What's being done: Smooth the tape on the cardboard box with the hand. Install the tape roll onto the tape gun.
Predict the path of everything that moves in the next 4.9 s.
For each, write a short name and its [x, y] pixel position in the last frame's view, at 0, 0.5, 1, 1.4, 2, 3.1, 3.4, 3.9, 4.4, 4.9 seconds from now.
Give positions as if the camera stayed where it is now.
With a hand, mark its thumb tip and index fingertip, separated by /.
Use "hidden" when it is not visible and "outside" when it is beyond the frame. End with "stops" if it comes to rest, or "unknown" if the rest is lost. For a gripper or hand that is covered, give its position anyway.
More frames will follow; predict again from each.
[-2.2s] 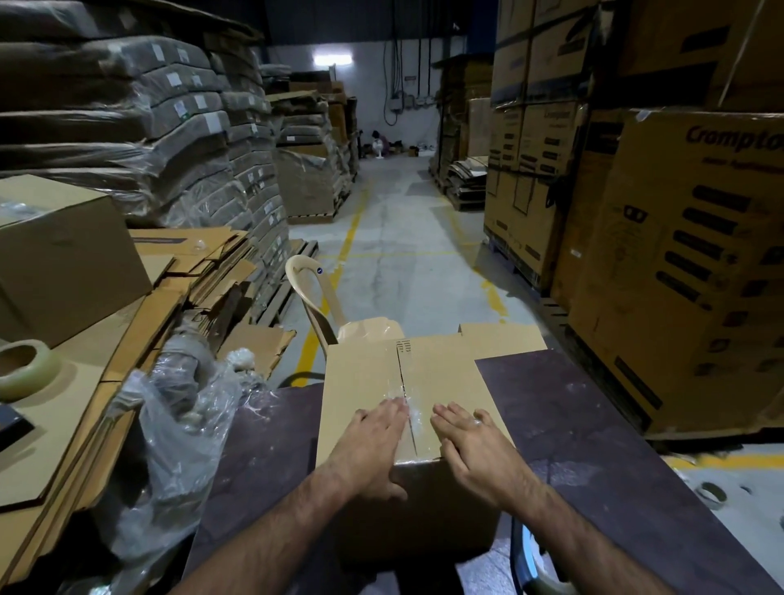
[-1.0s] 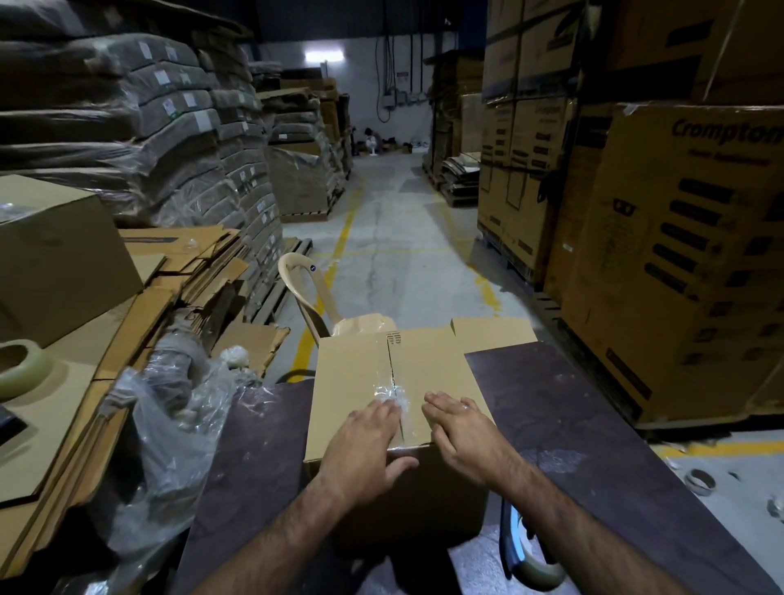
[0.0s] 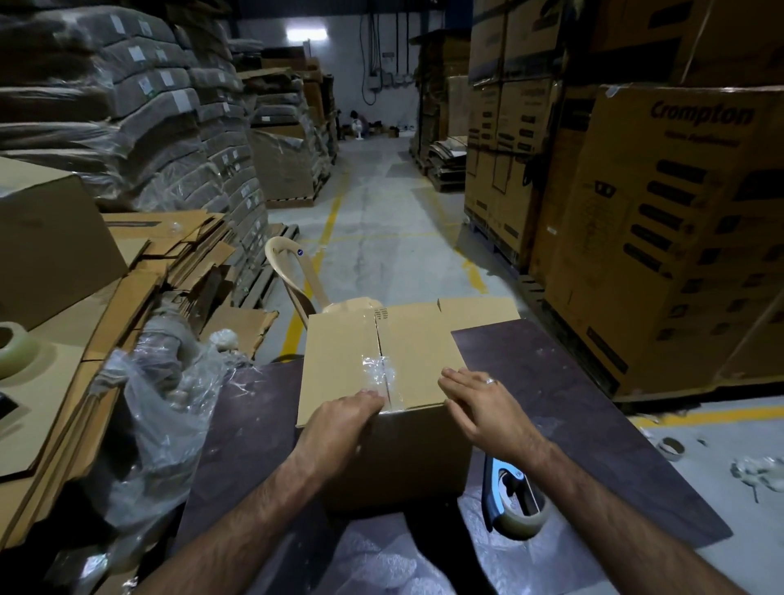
blue tape gun with clear tape roll: [512, 496] [512, 496] [515, 487] [519, 491] [556, 471] [405, 346] [395, 349] [391, 364] [387, 372] [387, 371]
left hand: [361, 432]/[379, 405] [492, 487]/[497, 470] [508, 492]/[501, 481] [502, 501]/[494, 488] [536, 495]/[530, 479] [433, 392]/[393, 359] [389, 392]/[376, 341] [380, 395]/[376, 344] [366, 388]/[381, 357] [361, 389]/[355, 375]
right hand: [447, 399]/[437, 377] [537, 461]/[530, 442] [541, 492]/[550, 498] [547, 508]/[551, 500] [592, 491]/[598, 482] [439, 317]/[428, 287] [420, 316]/[407, 291] [388, 330]/[387, 305] [384, 339]/[384, 311] [398, 341]/[409, 313]

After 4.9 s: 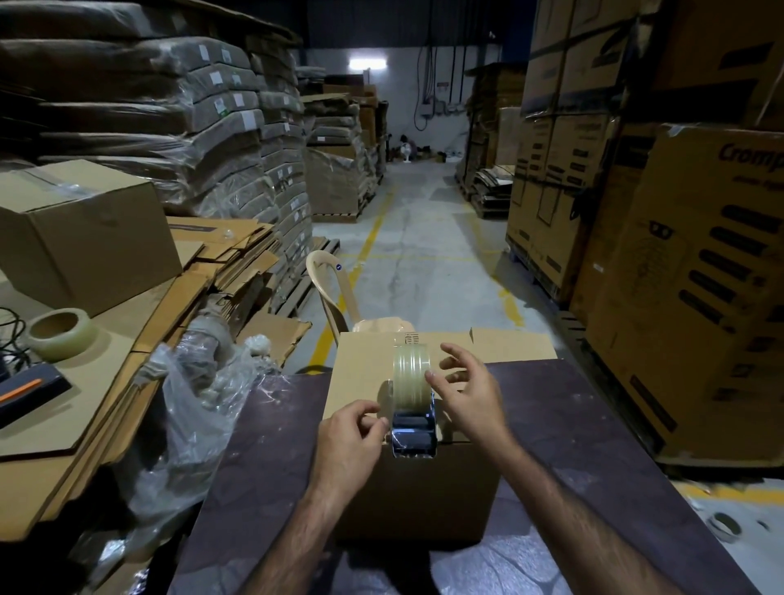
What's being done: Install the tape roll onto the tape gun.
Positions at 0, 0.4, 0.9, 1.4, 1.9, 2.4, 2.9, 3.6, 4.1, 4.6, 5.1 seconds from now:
left hand: [385, 415]/[380, 399] [393, 418]/[381, 407] [393, 419]/[380, 406] [424, 351]/[395, 328] [431, 357]/[406, 340] [431, 346]/[409, 350] [452, 364]/[404, 337] [431, 345]/[414, 349] [452, 375]/[409, 338] [432, 346]/[414, 339] [436, 323]/[407, 340]
right hand: [427, 370]/[440, 343] [414, 453]/[418, 417] [412, 441]/[415, 435] [420, 442]/[417, 435] [423, 442]/[411, 445] [426, 443]/[421, 453] [425, 447]/[416, 453] [435, 479]/[416, 472] [438, 477]/[425, 482] [421, 480]/[418, 497] [428, 515]/[425, 528]

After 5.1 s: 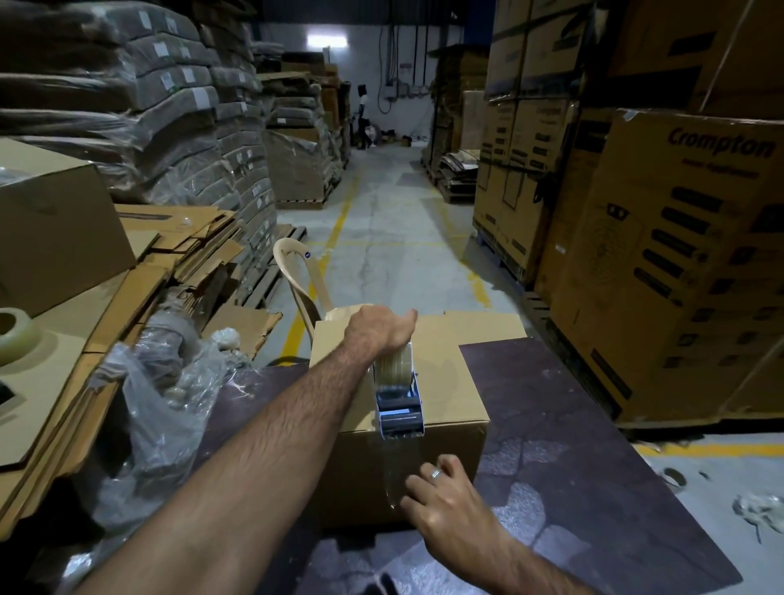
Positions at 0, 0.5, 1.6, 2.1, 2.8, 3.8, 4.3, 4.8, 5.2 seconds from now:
left hand: [415, 306]/[386, 325] [413, 324]/[392, 332] [386, 493]/[388, 510] [382, 497]/[387, 519] [376, 497]/[384, 512] [373, 508]/[366, 503] [374, 512]/[363, 485] [382, 477]/[368, 467] [392, 471]/[379, 459]
right hand: [416, 496]/[413, 508] [411, 495]/[405, 511] [409, 532]/[403, 532] [420, 543]/[401, 526] [433, 531]/[417, 480] [412, 506]/[414, 504] [407, 496]/[417, 506] [400, 487]/[412, 502] [400, 486]/[409, 501]

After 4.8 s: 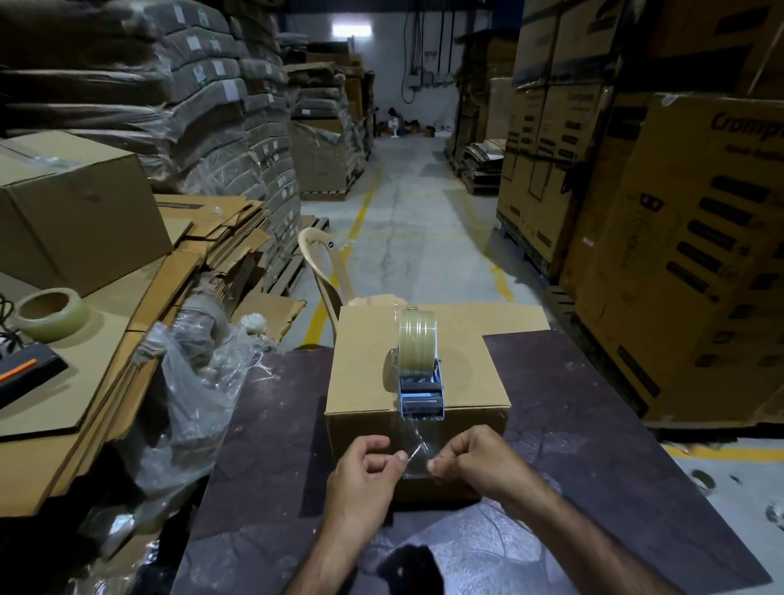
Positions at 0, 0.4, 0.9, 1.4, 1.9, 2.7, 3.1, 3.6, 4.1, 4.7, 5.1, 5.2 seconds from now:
left hand: [405, 454]/[391, 444] [414, 449]/[401, 438] [412, 452]/[415, 445] [409, 450]/[416, 445] [411, 449]/[418, 445] [415, 449]/[423, 446] [415, 450]/[423, 446] [416, 452]/[421, 451] [408, 454]/[412, 456] [412, 460]/[417, 469] stops
right hand: [422, 464]/[433, 478] [422, 462]/[430, 477] [422, 459]/[432, 477] [425, 463]/[429, 479] [425, 469]/[424, 474] [423, 472]/[430, 471] [422, 469]/[430, 466] [432, 452]/[448, 451] [422, 461]/[440, 445] [422, 448]/[442, 431] [417, 448]/[446, 432] [414, 448]/[445, 430]

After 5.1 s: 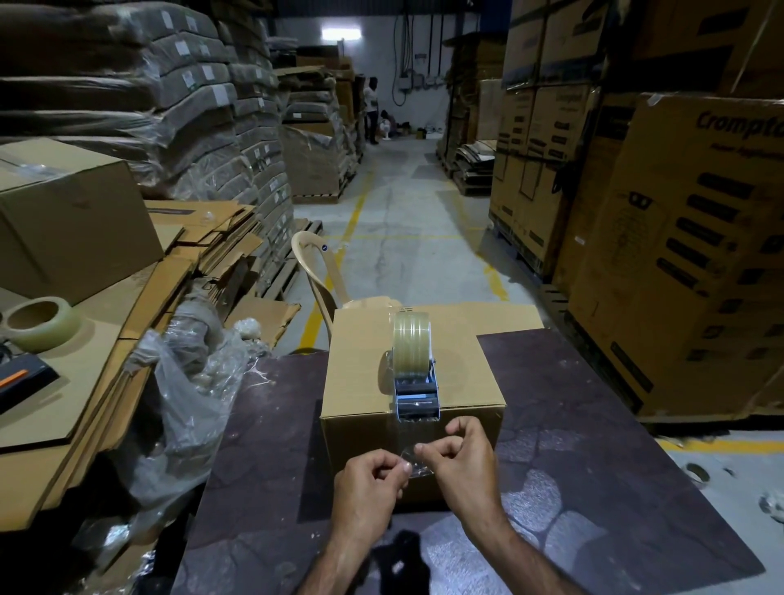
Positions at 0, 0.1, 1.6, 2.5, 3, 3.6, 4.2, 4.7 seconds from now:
left hand: [411, 463]/[414, 472] [409, 462]/[413, 472] [411, 463]/[415, 477] [407, 463]/[410, 485] [407, 470]/[406, 496] [376, 390]/[381, 402] [399, 360]/[408, 366] [401, 373]/[405, 363]
right hand: [414, 450]/[442, 433] [411, 450]/[441, 431] [421, 467]/[448, 440] [431, 453]/[449, 438] [444, 455]/[456, 446] [457, 378]/[450, 396] [430, 355]/[421, 362] [423, 369]/[420, 368]

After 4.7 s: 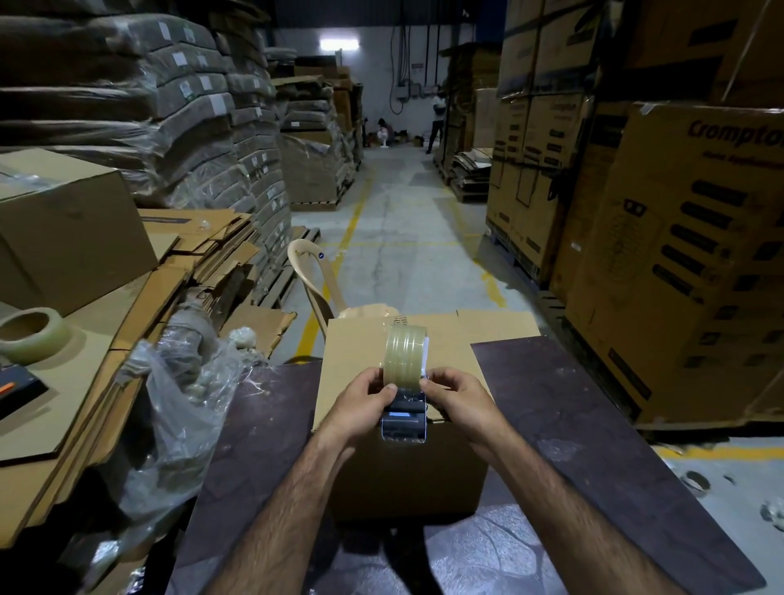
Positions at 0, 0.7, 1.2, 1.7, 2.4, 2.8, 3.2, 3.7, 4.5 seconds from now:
blue tape gun with clear tape roll: [404, 383] [414, 379] [476, 390] [552, 408] [605, 439] [603, 468] [597, 497] [593, 505] [591, 506]
left hand: [393, 385]/[398, 374] [401, 389]/[409, 368] [461, 405]/[466, 380] [532, 433]/[547, 426] [575, 459]/[590, 485] [552, 489]/[562, 507] [535, 502]/[547, 504] [530, 506]/[542, 512] [536, 504]/[546, 514]
right hand: [416, 381]/[414, 380] [427, 380]/[438, 370] [511, 367]/[490, 376] [589, 388]/[572, 406] [628, 436]/[610, 437] [622, 466]/[612, 472] [613, 495]/[610, 506] [607, 501]/[602, 512] [612, 505]/[613, 510]

